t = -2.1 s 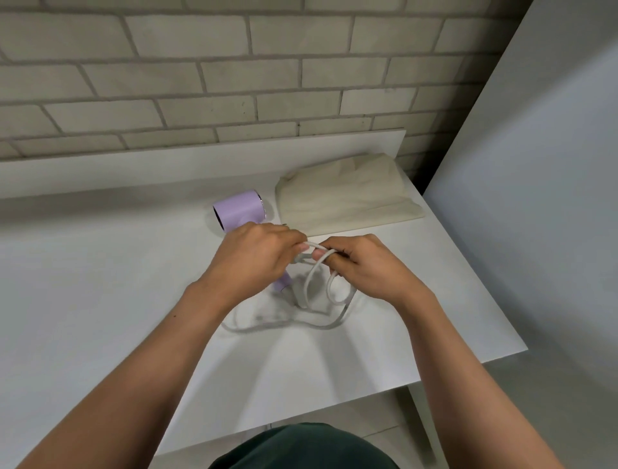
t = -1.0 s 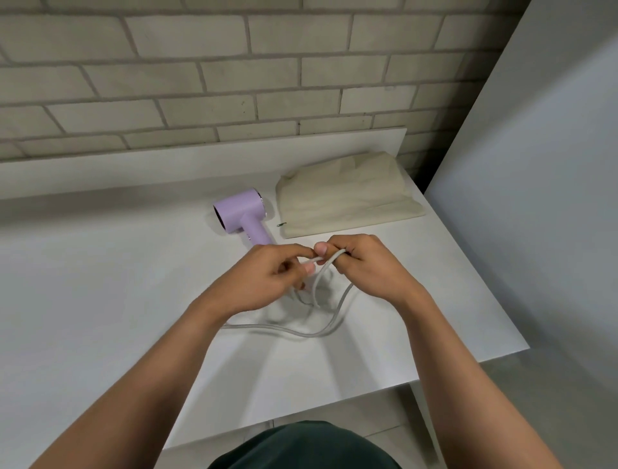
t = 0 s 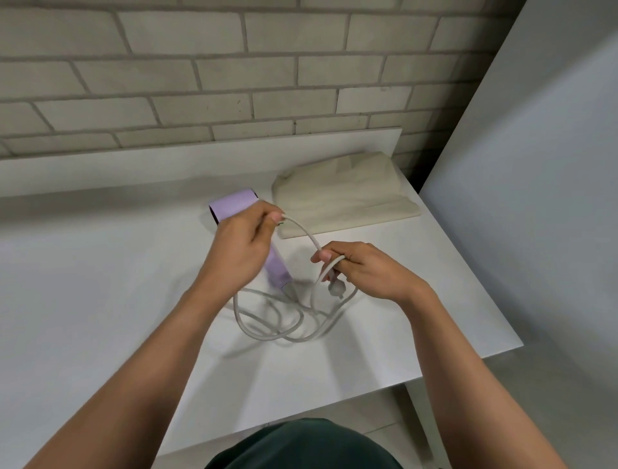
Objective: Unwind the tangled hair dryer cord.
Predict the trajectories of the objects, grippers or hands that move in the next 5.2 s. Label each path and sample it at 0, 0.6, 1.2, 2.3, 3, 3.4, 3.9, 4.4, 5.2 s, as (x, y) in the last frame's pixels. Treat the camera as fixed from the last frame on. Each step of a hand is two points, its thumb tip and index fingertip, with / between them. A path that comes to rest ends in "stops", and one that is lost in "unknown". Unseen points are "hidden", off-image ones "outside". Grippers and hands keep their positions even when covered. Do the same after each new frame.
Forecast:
grey power cord with plug: (297, 305) (279, 302) (320, 300) (387, 290) (334, 265) (359, 282) (350, 260) (368, 268) (385, 265)
left hand: (273, 213)/(281, 219) (180, 145)/(204, 147) (305, 136)/(296, 121) (315, 283)/(313, 295) (258, 219)/(275, 227) (324, 227)/(339, 235) (354, 253)/(338, 237) (311, 293)/(308, 297) (296, 277)/(300, 289)
right hand: (333, 257)/(316, 264) (358, 263)/(351, 245) (305, 223)/(289, 211) (584, 108)/(535, 119) (468, 249)/(457, 243) (444, 284)/(450, 279) (381, 216)/(375, 222) (447, 195)/(445, 221) (351, 287)/(325, 264)

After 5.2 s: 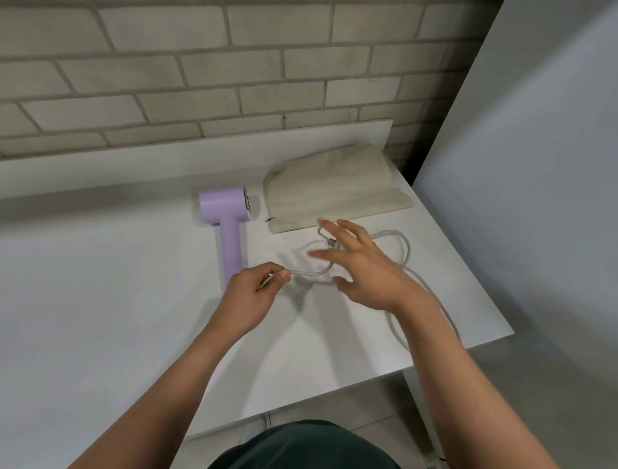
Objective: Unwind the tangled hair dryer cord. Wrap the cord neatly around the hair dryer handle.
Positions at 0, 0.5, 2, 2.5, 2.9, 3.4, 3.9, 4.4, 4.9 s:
lilac hair dryer: (230, 231) (230, 231) (224, 235) (219, 241) (229, 253) (238, 251) (229, 248) (205, 253) (214, 265)
grey power cord with plug: (372, 256) (367, 266) (343, 245) (344, 275) (373, 291) (379, 293) (376, 288) (382, 261) (362, 267)
left hand: (283, 270)/(288, 282) (291, 304)/(292, 304) (257, 257)/(272, 243) (264, 255)/(288, 243) (285, 277)/(290, 246) (295, 275)/(312, 229) (288, 263)/(316, 231) (271, 252)/(289, 216) (270, 273)/(304, 248)
right hand: (340, 279)/(313, 257) (347, 270)/(341, 266) (291, 258)/(278, 255) (294, 245)/(288, 244) (323, 249)/(324, 247) (325, 238)/(328, 232) (319, 233)/(327, 242) (290, 263)/(282, 261) (298, 241)/(300, 236)

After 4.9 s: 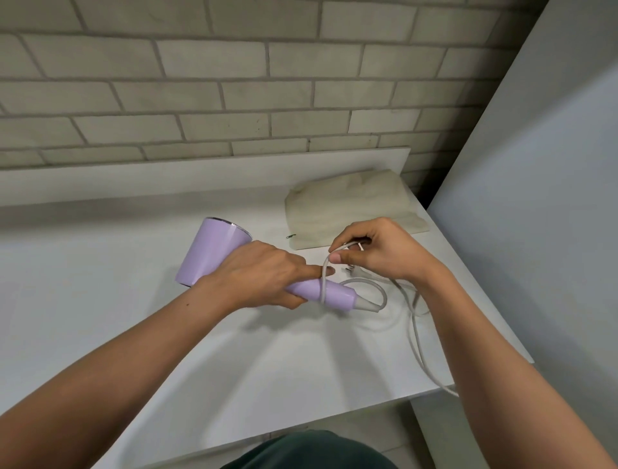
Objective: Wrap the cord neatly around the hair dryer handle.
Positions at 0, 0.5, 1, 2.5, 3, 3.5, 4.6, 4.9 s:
lilac hair dryer: (261, 275) (260, 260) (237, 242) (265, 254) (242, 230) (233, 255) (244, 261) (251, 261)
grey power cord with plug: (391, 285) (394, 285) (355, 285) (374, 290) (352, 284) (370, 300) (329, 318) (335, 319)
left hand: (300, 287)/(333, 265) (293, 272)/(340, 239) (277, 239)/(304, 211) (287, 264)/(328, 240) (283, 230)/(295, 195) (272, 253)/(297, 228) (301, 282)/(276, 262) (310, 284)/(282, 264)
right hand: (330, 257)/(332, 252) (338, 251)/(334, 251) (320, 293)/(312, 287) (331, 243)/(331, 250) (320, 273)/(306, 234) (309, 259)/(297, 254) (337, 281)/(294, 243) (309, 293)/(299, 238)

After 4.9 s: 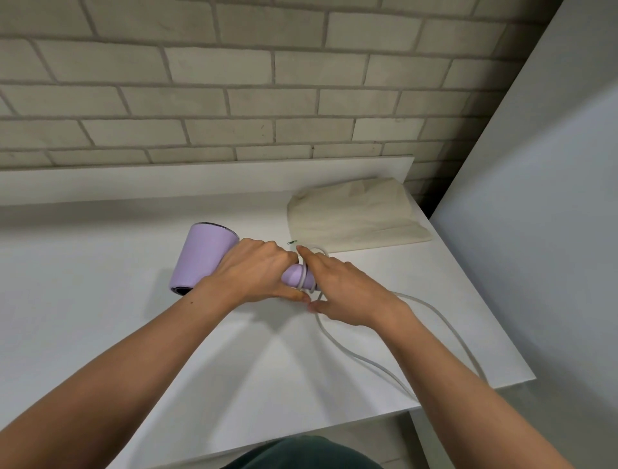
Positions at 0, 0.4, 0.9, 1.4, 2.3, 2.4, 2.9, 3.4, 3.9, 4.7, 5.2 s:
lilac hair dryer: (251, 268) (268, 259) (266, 265) (260, 259) (285, 221) (281, 219) (293, 255) (294, 266) (298, 248) (297, 250) (309, 277)
grey power cord with plug: (333, 329) (334, 326) (339, 333) (334, 300) (348, 290) (346, 284) (355, 276) (352, 285) (362, 267) (353, 275) (359, 305)
left hand: (308, 292)/(281, 272) (314, 272)/(296, 231) (254, 246)/(245, 241) (247, 240)/(240, 220) (262, 201)/(252, 198) (262, 200)/(247, 198) (287, 241)/(265, 220) (280, 251)/(269, 228) (278, 230)/(269, 217) (289, 235)/(265, 219) (294, 260)/(288, 232)
right hand: (308, 302)/(300, 246) (320, 284)/(317, 246) (315, 306)/(317, 254) (323, 271)/(309, 262) (315, 281)/(310, 250) (319, 291)/(311, 258) (362, 251)/(361, 255) (357, 243)/(349, 235) (346, 287)/(346, 290) (360, 280)/(354, 282) (362, 254)/(356, 241)

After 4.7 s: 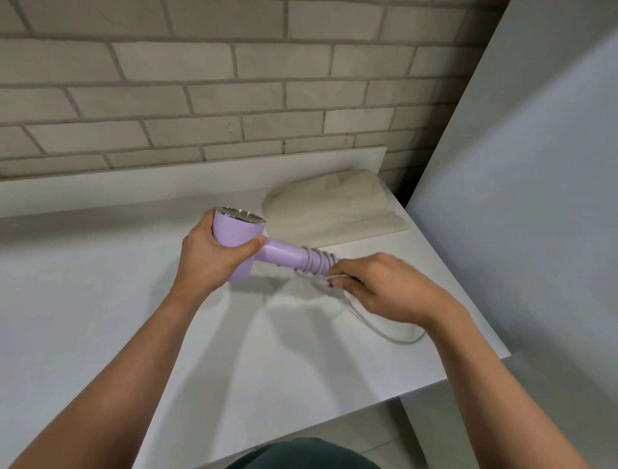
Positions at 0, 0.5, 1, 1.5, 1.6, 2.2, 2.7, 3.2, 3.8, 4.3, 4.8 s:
lilac hair dryer: (270, 250) (283, 278) (284, 261) (273, 235) (269, 233) (270, 255) (283, 289) (295, 275) (279, 242) (291, 258) (297, 281)
grey power cord with plug: (328, 273) (335, 303) (343, 283) (323, 255) (319, 255) (323, 269) (326, 317) (346, 301) (324, 255) (333, 273) (340, 308)
left hand: (261, 236)/(235, 221) (266, 263)/(259, 233) (259, 246)/(254, 226) (255, 217)/(240, 214) (253, 217)/(236, 215) (260, 241)/(236, 224) (271, 274)/(264, 244) (270, 259)/(266, 233) (266, 228)/(241, 222) (287, 248)/(260, 220) (284, 266)/(277, 236)
right hand: (335, 277)/(330, 279) (335, 251)/(329, 238) (335, 268)/(328, 266) (310, 295)/(297, 270) (313, 302)/(297, 278) (339, 246)/(326, 246) (339, 233)/(334, 226) (336, 263)/(328, 253) (320, 299)/(303, 296) (355, 263)/(349, 275) (354, 245)/(344, 236)

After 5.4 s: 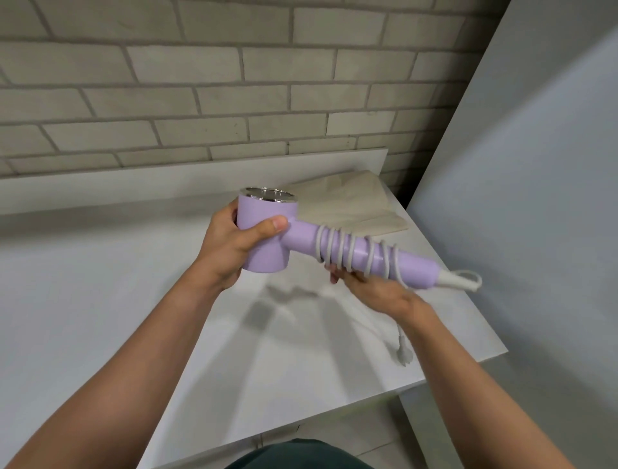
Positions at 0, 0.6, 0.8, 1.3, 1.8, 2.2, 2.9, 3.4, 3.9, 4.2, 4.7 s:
lilac hair dryer: (305, 238) (279, 235) (281, 248) (302, 272) (307, 247) (289, 243) (304, 283) (300, 281) (292, 266) (293, 266) (277, 272)
grey power cord with plug: (355, 253) (313, 240) (311, 258) (343, 299) (352, 263) (323, 247) (334, 303) (330, 300) (314, 274) (316, 283) (295, 289)
left hand: (280, 224)/(274, 206) (275, 224)/(241, 210) (278, 238)/(248, 209) (291, 258)/(284, 225) (285, 232)/(279, 218) (276, 226)/(255, 220) (300, 264)/(287, 242) (297, 262)/(283, 243) (296, 251)/(280, 237) (298, 248)/(280, 233) (285, 222)/(262, 223)
right hand: (338, 278)/(337, 271) (322, 296)/(311, 297) (331, 250)/(331, 257) (365, 201)/(361, 203) (338, 269)/(314, 261) (307, 298)/(316, 302) (315, 259)/(311, 253) (312, 260)/(305, 269) (301, 267)/(297, 256) (297, 291)/(303, 256) (271, 292)/(280, 278)

